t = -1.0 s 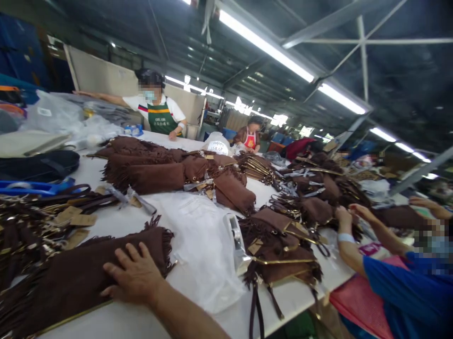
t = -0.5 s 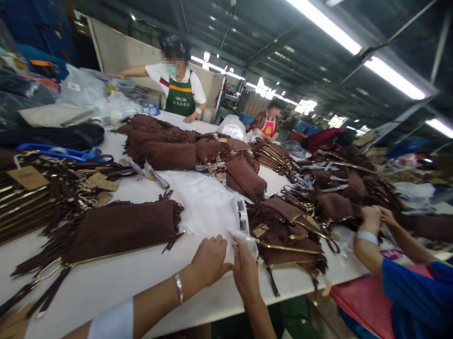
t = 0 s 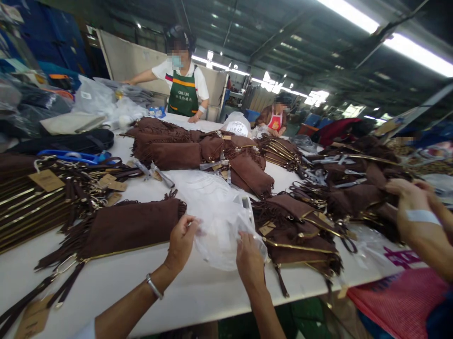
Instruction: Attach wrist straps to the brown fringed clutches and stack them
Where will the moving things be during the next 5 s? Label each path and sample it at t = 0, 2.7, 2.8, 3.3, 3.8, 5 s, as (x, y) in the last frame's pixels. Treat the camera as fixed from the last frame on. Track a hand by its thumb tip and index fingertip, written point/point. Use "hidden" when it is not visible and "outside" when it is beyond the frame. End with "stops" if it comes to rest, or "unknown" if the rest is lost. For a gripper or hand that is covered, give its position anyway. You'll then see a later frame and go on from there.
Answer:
large white translucent plastic bag: (218, 217) (224, 212) (223, 214) (224, 217) (222, 218) (216, 199)
small clear plastic sleeve: hidden hidden hidden (229, 244) hidden outside
left hand: (199, 221)/(199, 224) (202, 211)/(203, 210) (201, 210)/(201, 210) (212, 215)/(200, 195) (224, 218)/(230, 202) outside
right hand: (243, 242)/(238, 234) (224, 211)/(225, 214) (223, 215)/(224, 220) (228, 235)/(227, 240) (327, 210)/(316, 205) (71, 312)/(73, 302)

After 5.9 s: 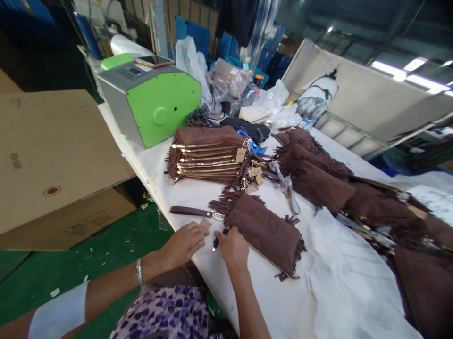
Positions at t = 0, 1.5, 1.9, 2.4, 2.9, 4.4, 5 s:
brown fringed clutch with wrist strap: (262, 232) (256, 233) (256, 233) (257, 232) (258, 232) (252, 238) (252, 237)
small clear plastic sleeve: (202, 245) (189, 271) (196, 280) (201, 279) (213, 268) (214, 277) (215, 270)
left hand: (205, 241)/(211, 242) (198, 262)/(190, 270) (207, 265)/(202, 275) (214, 255)/(208, 267) (217, 246)/(217, 244) (210, 258)/(211, 262) (213, 250)/(213, 255)
right hand: (221, 233)/(227, 235) (212, 246)/(216, 249) (211, 249)/(218, 258) (215, 267)/(216, 271) (226, 251)/(223, 257) (222, 258)/(215, 261) (225, 255)/(220, 258)

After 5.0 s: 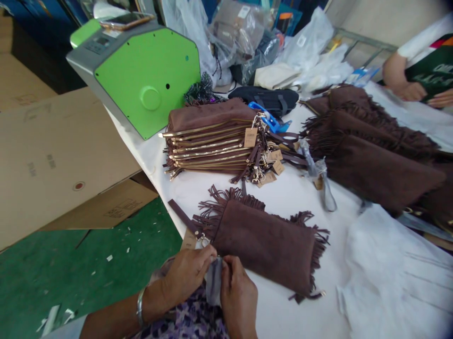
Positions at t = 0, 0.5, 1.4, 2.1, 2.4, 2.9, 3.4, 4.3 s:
brown fringed clutch with wrist strap: (263, 243) (263, 244) (256, 254) (255, 250) (256, 248) (253, 250) (253, 250) (261, 245)
small clear plastic sleeve: (214, 281) (210, 277) (186, 277) (190, 279) (189, 277) (191, 272) (194, 269) (200, 256)
left hand: (212, 257)/(214, 261) (213, 261)/(214, 264) (197, 266)/(195, 258) (201, 257)/(199, 256) (198, 256)/(199, 257) (200, 255)/(200, 257) stops
right hand: (227, 265)/(222, 265) (225, 264)/(222, 267) (213, 270)/(209, 260) (216, 265)/(206, 263) (213, 262)/(203, 261) (210, 257)/(198, 249) (214, 255)/(205, 256) (216, 249)/(209, 253)

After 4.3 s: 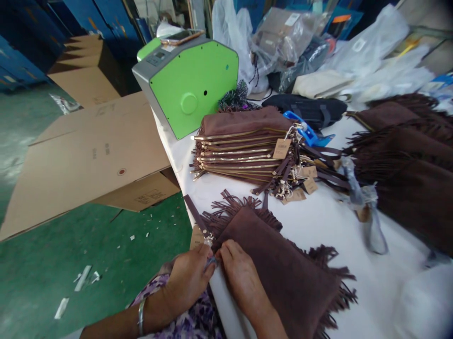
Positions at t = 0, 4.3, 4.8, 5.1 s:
brown fringed clutch with wrist strap: (277, 270) (250, 279) (248, 277) (246, 278)
small clear plastic sleeve: (210, 263) (184, 291) (187, 286) (189, 284)
left hand: (210, 263)/(211, 260) (201, 282)/(198, 279) (194, 281)/(194, 280) (194, 281)/(193, 281)
right hand: (227, 260)/(220, 262) outside (199, 292)/(190, 289) (205, 295)/(202, 293)

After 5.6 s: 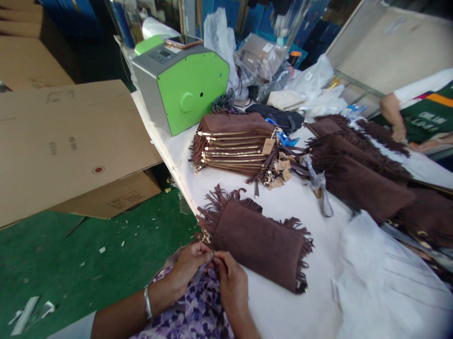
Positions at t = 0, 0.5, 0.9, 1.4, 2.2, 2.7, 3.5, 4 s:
left hand: (215, 255)/(212, 256) (214, 259)/(212, 255) (211, 259)/(211, 254) (207, 262)/(207, 260) (210, 258)/(210, 264) (213, 258)/(213, 259) (213, 260)/(214, 263) (218, 259)/(214, 264)
right hand: (219, 259)/(212, 260) (228, 262)/(224, 261) (218, 259)/(212, 260) (218, 260)/(212, 261) (217, 262)/(209, 264) (220, 264)/(220, 256) (216, 263)/(214, 270) (216, 264)/(212, 275)

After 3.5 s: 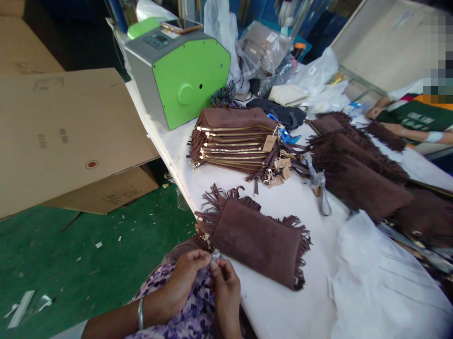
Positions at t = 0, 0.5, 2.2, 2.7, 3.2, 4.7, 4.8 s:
small clear plastic sleeve: (212, 259) (206, 268) (215, 259) (217, 256) (218, 254) (201, 264) (201, 264)
right hand: (214, 262)/(212, 269) (214, 264)/(210, 274) (239, 292)/(239, 280) unknown

